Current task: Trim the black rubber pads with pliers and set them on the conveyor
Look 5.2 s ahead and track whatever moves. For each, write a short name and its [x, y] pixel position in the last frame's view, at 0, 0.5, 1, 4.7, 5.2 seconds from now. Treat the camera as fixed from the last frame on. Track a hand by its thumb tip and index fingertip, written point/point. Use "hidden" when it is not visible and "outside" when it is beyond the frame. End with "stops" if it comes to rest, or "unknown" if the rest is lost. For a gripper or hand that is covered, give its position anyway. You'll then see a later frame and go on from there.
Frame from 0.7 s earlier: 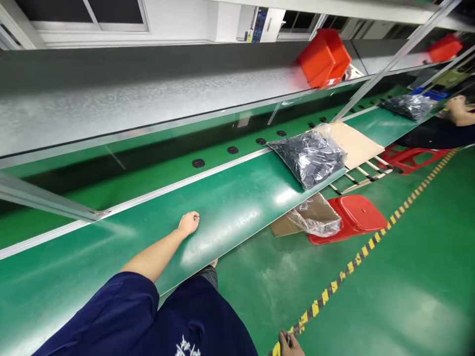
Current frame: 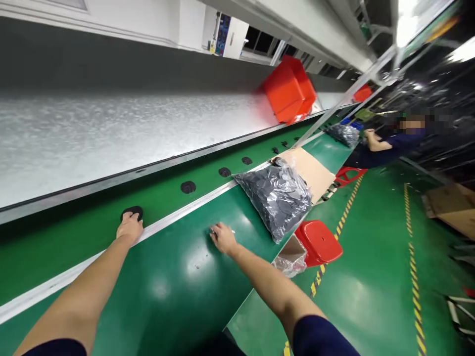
round black rubber pad: [132, 215] [135, 212] outside hidden hidden
round black rubber pad: hidden [188, 188] [155, 233] hidden hidden
left hand: [143, 219]/[141, 214] [137, 209]/[133, 211] outside [371, 246]/[365, 246] unknown
right hand: [214, 234]/[212, 231] [187, 189]/[186, 187] [155, 232]/[156, 233] unknown

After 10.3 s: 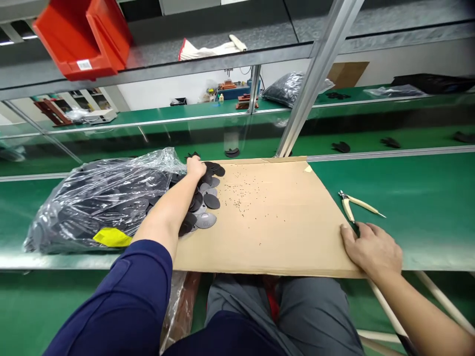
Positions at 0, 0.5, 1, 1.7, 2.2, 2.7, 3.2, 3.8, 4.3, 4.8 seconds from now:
cream-handled cutting pliers: [351, 203] [351, 203] [351, 203] [351, 203] [373, 192] [287, 180] [258, 194] [258, 195] [262, 193] [263, 193]
curved black rubber pad: [193, 156] [198, 149] [202, 142] [257, 222] [263, 221] [257, 192] [251, 183] [249, 181] [245, 181] [243, 179]
right hand: [347, 222]/[354, 226] [348, 222]/[357, 223] [351, 226]/[359, 223] [343, 209]/[370, 203] [368, 195]/[376, 193] [281, 183]/[280, 177] [259, 196]/[257, 187] [261, 195]/[257, 191] stops

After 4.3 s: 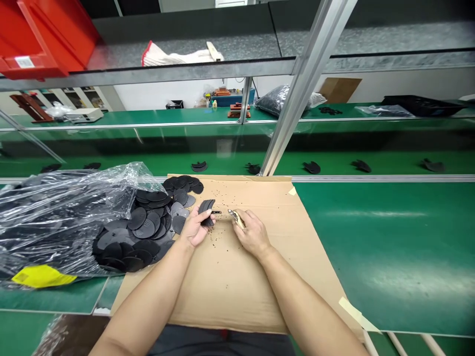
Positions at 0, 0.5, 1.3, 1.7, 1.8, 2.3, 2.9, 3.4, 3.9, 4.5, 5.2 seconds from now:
cream-handled cutting pliers: [237, 219] [237, 219] [231, 223] [226, 226] [226, 227] [224, 225] [238, 205] [202, 186] [240, 197] [239, 211] [232, 215]
curved black rubber pad: [207, 213] [206, 209] [211, 216] [207, 218] [208, 219] [210, 219] [215, 213] [220, 223] [202, 203] [207, 210] [210, 213]
flat black rubber disc: hidden hidden hidden hidden hidden hidden hidden [197, 190] [225, 194] [221, 212] [219, 214]
left hand: [212, 211]/[207, 203] [207, 208]/[205, 200] [213, 209]/[212, 207] [213, 213]/[214, 207] [213, 213]/[215, 208] [216, 212]/[215, 209] [213, 211]/[208, 206] [220, 223]/[222, 216] [207, 207]/[206, 203] [219, 215]/[215, 207] [216, 216]/[217, 206]
right hand: [236, 221]/[232, 214] [237, 221]/[233, 214] [232, 226]/[228, 217] [229, 229]/[225, 219] [229, 229]/[225, 219] [230, 229]/[226, 220] [233, 206]/[234, 204] [201, 187]/[199, 189] [227, 197]/[228, 195] [228, 210]/[227, 212] [219, 215]/[219, 213]

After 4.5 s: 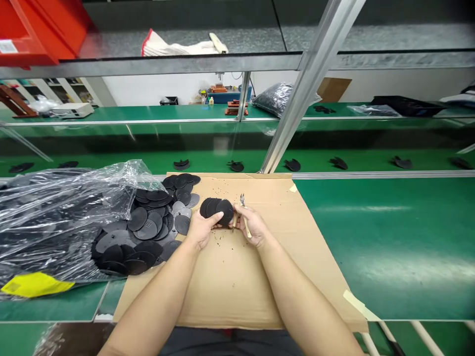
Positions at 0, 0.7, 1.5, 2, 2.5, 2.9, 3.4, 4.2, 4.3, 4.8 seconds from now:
cream-handled cutting pliers: [243, 210] [237, 214] [235, 218] [232, 225] [241, 216] [241, 218] [246, 216] [246, 213] [243, 213] [226, 219]
curved black rubber pad: [211, 209] [214, 212] [216, 210] [219, 215] [218, 220] [221, 222] [187, 175] hidden hidden hidden
curved black rubber pad: [181, 164] [181, 164] [181, 164] [181, 164] [181, 164] [181, 164] [181, 164] [173, 156] [179, 153] [201, 209]
left hand: [224, 213]/[219, 206] [222, 215]/[221, 205] [219, 212]/[216, 203] [218, 212]/[220, 209] [216, 221]/[210, 220] [218, 221]/[214, 221] [187, 177]/[185, 171] [177, 158]/[172, 149] [185, 156]/[176, 144] [202, 205]/[200, 200]
right hand: [232, 208]/[231, 211] [224, 214]/[223, 212] [224, 215]/[222, 211] [222, 221]/[217, 217] [229, 215]/[229, 210] [229, 216]/[231, 210] [238, 205]/[235, 201] [236, 207]/[238, 201] [234, 207]/[236, 199] [223, 222]/[221, 207]

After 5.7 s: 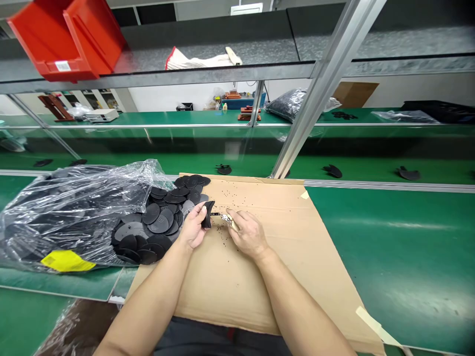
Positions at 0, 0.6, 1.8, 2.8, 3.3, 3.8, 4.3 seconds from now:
cream-handled cutting pliers: [229, 221] [229, 220] [230, 221] [218, 235] [222, 236] [204, 194] [251, 195]
curved black rubber pad: [207, 214] [207, 214] [205, 218] [206, 226] [207, 227] [207, 216] [199, 206]
left hand: [209, 207]/[208, 202] [209, 208]/[209, 203] [205, 207]/[205, 205] [213, 209]/[210, 213] [214, 210]/[212, 215] [210, 210]/[215, 210] [209, 206]/[210, 209]
right hand: [230, 223]/[226, 211] [231, 223]/[225, 211] [228, 226]/[223, 214] [223, 239]/[211, 226] [228, 242]/[217, 239] [202, 201]/[200, 195] [234, 195]/[237, 193]

